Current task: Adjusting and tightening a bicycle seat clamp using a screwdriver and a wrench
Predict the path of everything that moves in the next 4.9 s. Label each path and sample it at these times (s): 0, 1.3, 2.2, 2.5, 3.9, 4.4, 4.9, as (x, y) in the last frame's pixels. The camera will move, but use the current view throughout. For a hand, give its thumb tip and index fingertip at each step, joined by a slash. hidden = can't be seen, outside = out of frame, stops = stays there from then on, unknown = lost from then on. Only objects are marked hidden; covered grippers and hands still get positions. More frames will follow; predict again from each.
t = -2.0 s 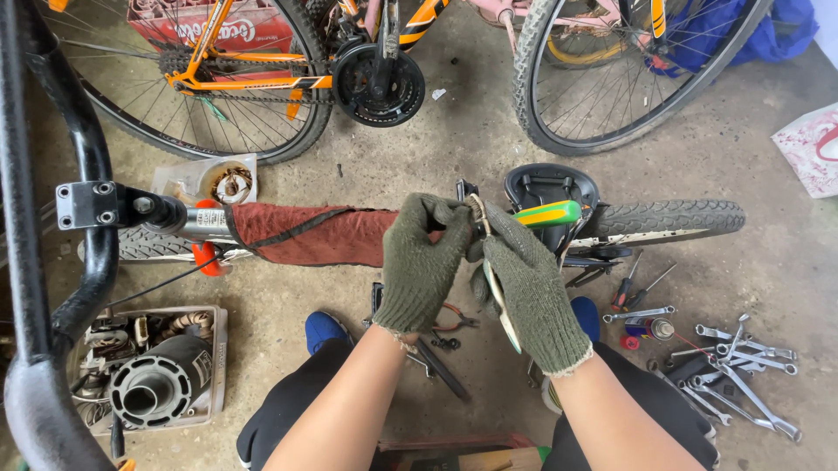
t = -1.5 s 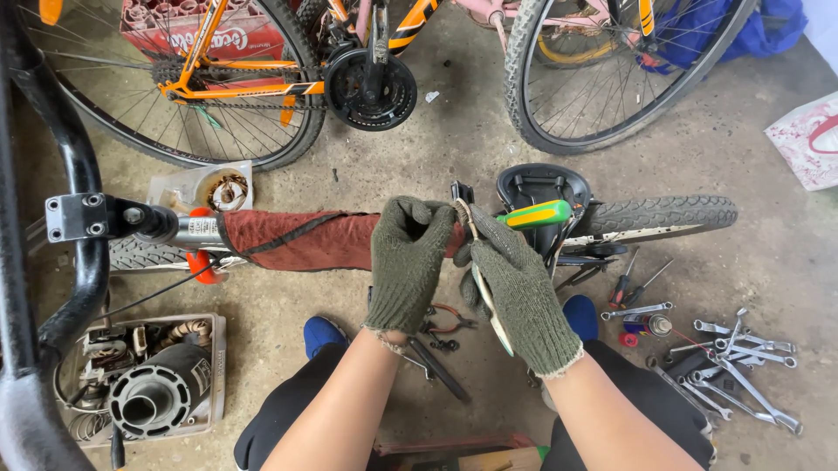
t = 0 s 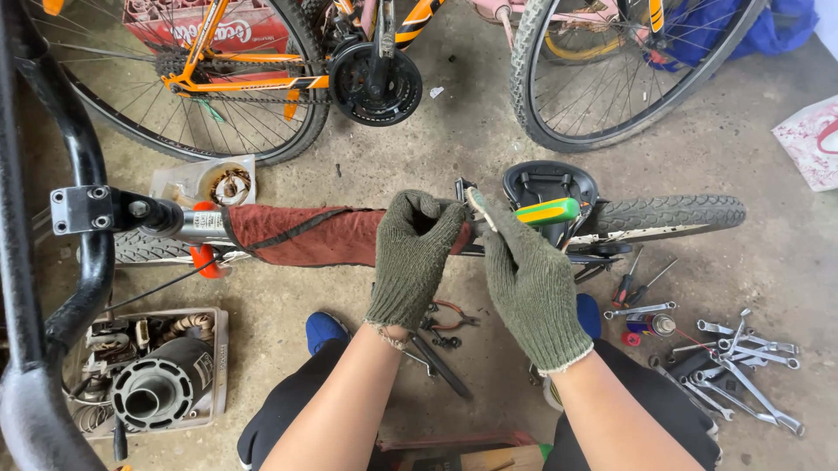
white toothbrush: (491, 225) (486, 226) (524, 236) (523, 253) (504, 259) (494, 235) (489, 264)
small metal bolt: (449, 201) (442, 199) (478, 217) (492, 220) hidden hidden hidden
left hand: (464, 209)/(435, 216) (461, 205)/(428, 222) (485, 230)/(462, 227) (496, 232)/(484, 212) (469, 202)/(477, 213) (470, 207)/(478, 215) (455, 218)/(474, 219)
right hand: (481, 238)/(484, 205) (464, 229)/(481, 211) (498, 240)/(497, 221) (506, 226)/(499, 216) (500, 258)/(504, 227) (494, 269)/(489, 240) (491, 264)/(481, 244)

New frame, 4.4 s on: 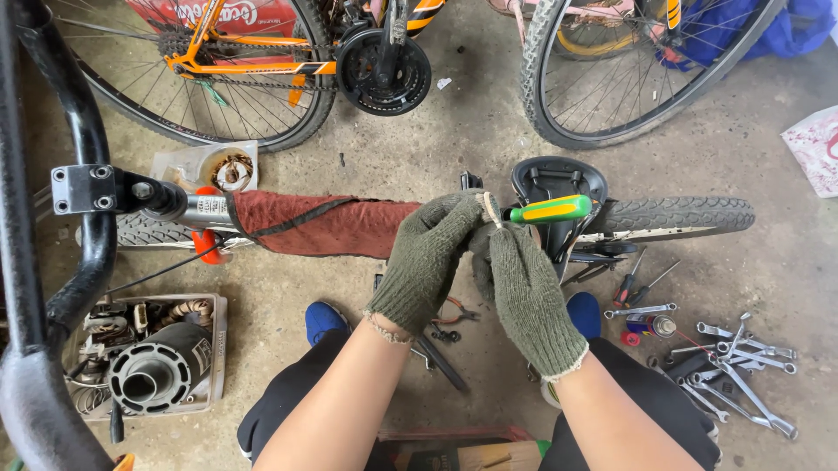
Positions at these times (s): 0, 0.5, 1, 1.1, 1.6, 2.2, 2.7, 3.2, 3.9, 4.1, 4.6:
white toothbrush: (500, 230) (495, 260) (499, 261) (493, 265) (492, 261) (496, 254) (493, 271) stops
left hand: (479, 202)/(487, 210) (463, 213)/(482, 214) (474, 199)/(488, 215) (474, 203)/(471, 203) (474, 198)/(474, 205) (487, 209)/(489, 216) (474, 205)/(481, 223) (484, 207)/(489, 177) (475, 204)/(482, 188) (465, 200)/(475, 188) (475, 204)/(487, 185)
right hand: (500, 265)/(495, 235) (497, 260)/(487, 240) (498, 258)/(497, 231) (493, 270)/(491, 235) (490, 267)/(485, 235) (493, 254)/(490, 226) (494, 226)/(475, 253) (505, 221)/(491, 256) (504, 231)/(472, 257) (481, 230)/(467, 262) (488, 233)/(480, 239)

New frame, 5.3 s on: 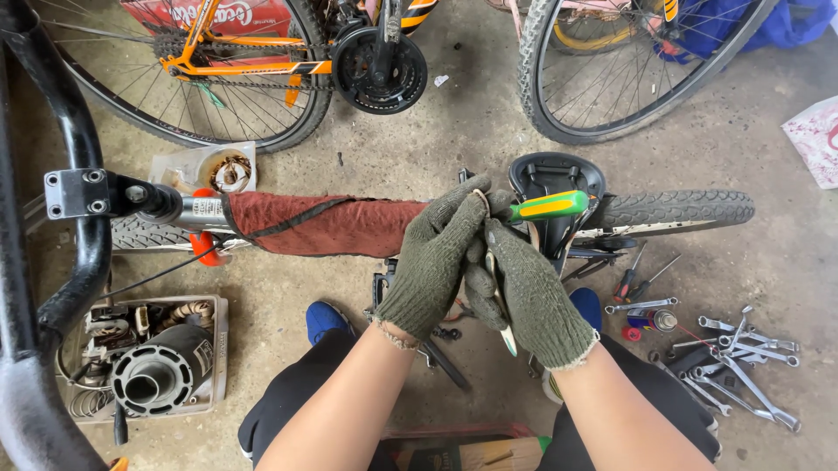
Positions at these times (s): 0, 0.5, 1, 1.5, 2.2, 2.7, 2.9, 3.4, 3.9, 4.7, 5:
white toothbrush: (492, 268) (494, 267) (470, 227) (477, 226) (481, 223) (482, 221) (482, 221) (483, 223) (492, 213) stops
left hand: (476, 204)/(481, 181) (466, 196)/(485, 191) (433, 192)/(470, 177) (454, 208)/(466, 183) (459, 204)/(461, 190) (440, 201)/(462, 199) (441, 201)/(458, 198) (459, 206)/(456, 199) (474, 205)/(469, 188) (468, 211)/(474, 195) (467, 217)/(475, 200)
right hand: (490, 225)/(480, 223) (494, 223)/(476, 248) (477, 249)/(478, 243) (481, 239)/(489, 239) (496, 246)/(496, 214) (487, 255)/(493, 232) (487, 241)/(493, 227) (487, 243)/(492, 227) (490, 233)/(493, 232) (490, 235)/(485, 233) (491, 234)/(485, 232)

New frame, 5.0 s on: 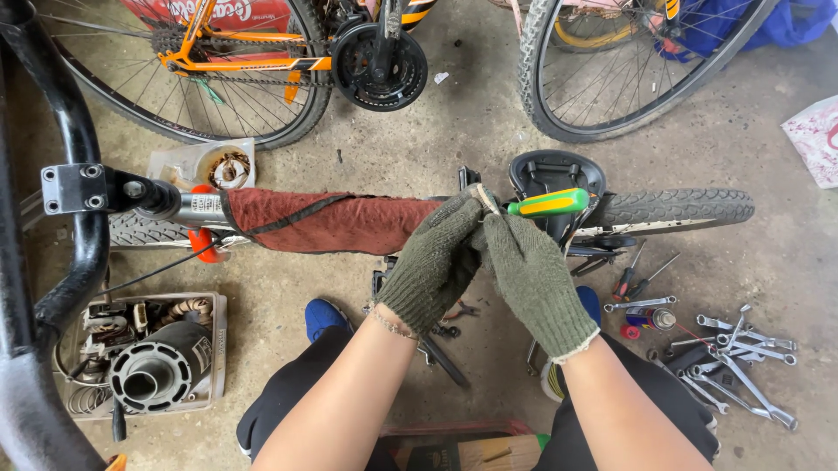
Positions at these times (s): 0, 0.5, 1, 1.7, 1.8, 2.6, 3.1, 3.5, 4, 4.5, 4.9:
white toothbrush: (492, 208) (492, 208) (494, 209) (509, 266) (507, 265) (509, 263) (516, 264) (511, 265) stops
left hand: (467, 215)/(475, 199) (441, 205)/(471, 195) (462, 199)/(475, 188) (473, 199)/(482, 178) (474, 201)/(479, 180) (475, 203)/(480, 181) (480, 204)/(481, 175) (477, 203)/(487, 181) (481, 201)/(481, 177) (488, 213)/(487, 178) (474, 204)/(472, 178)
right hand: (491, 232)/(485, 231) (488, 233)/(484, 230) (495, 224)/(478, 247) (508, 216)/(482, 243) (545, 242)/(496, 244) (535, 229)/(500, 253) (518, 210)/(491, 239) (522, 218)/(497, 245) (516, 213)/(490, 243) (523, 227)/(504, 257) (534, 223)/(508, 253)

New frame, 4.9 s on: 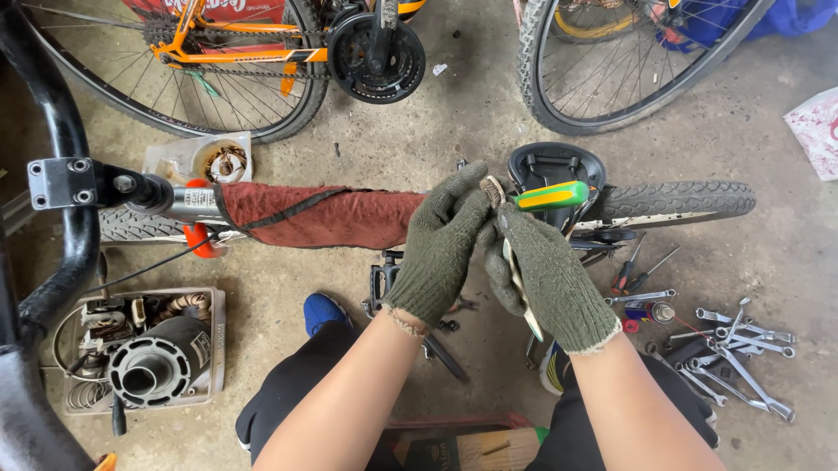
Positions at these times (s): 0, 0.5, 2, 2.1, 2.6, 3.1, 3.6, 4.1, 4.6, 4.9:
white toothbrush: (511, 259) (514, 259) (505, 197) (504, 196) (507, 196) (507, 198) (513, 195) (498, 201) stops
left hand: (477, 197)/(474, 171) (492, 199)/(489, 171) (491, 198)/(484, 181) (490, 197)/(483, 183) (500, 204)/(488, 192) (494, 197)/(498, 193) (472, 196)/(478, 188) (466, 202)/(472, 196) (473, 195)/(483, 195) (488, 213)/(503, 199)
right hand: (539, 218)/(512, 248) (509, 211)/(488, 247) (504, 220)/(496, 220) (504, 221)/(496, 219) (505, 221)/(502, 226) (498, 240)/(514, 221) (498, 232)/(511, 209) (490, 243)/(500, 213) (494, 223)/(495, 231) (495, 227)/(495, 222)

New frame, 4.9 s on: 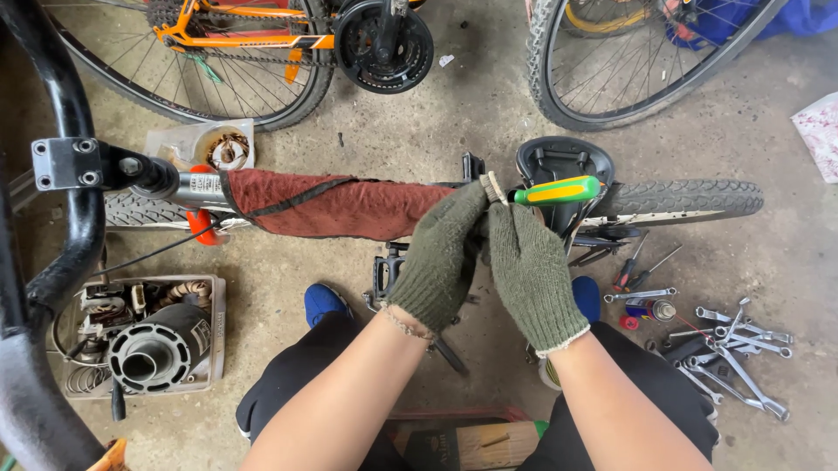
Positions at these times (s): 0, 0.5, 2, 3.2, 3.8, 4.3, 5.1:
green and yellow screwdriver: (553, 191) (553, 191) (553, 191) (553, 191) (553, 191) (553, 195) (634, 279)
small metal bolt: hidden hidden hidden (548, 227) (608, 168) hidden hidden
black bicycle saddle: (566, 174) (566, 174) (566, 174) (566, 174) (566, 174) (566, 174) (554, 194)
left hand: (488, 208)/(503, 194) (483, 184)/(491, 190) (441, 174)/(458, 164) (534, 228)/(539, 231) (522, 207)/(518, 175) (549, 212)/(545, 183) (548, 231)/(521, 223)
right hand: (495, 222)/(495, 218) (492, 227)/(487, 231) (425, 309)/(422, 298) (545, 248)/(554, 214) (590, 178)/(608, 165) (590, 148)/(590, 150) (634, 179)/(643, 163)

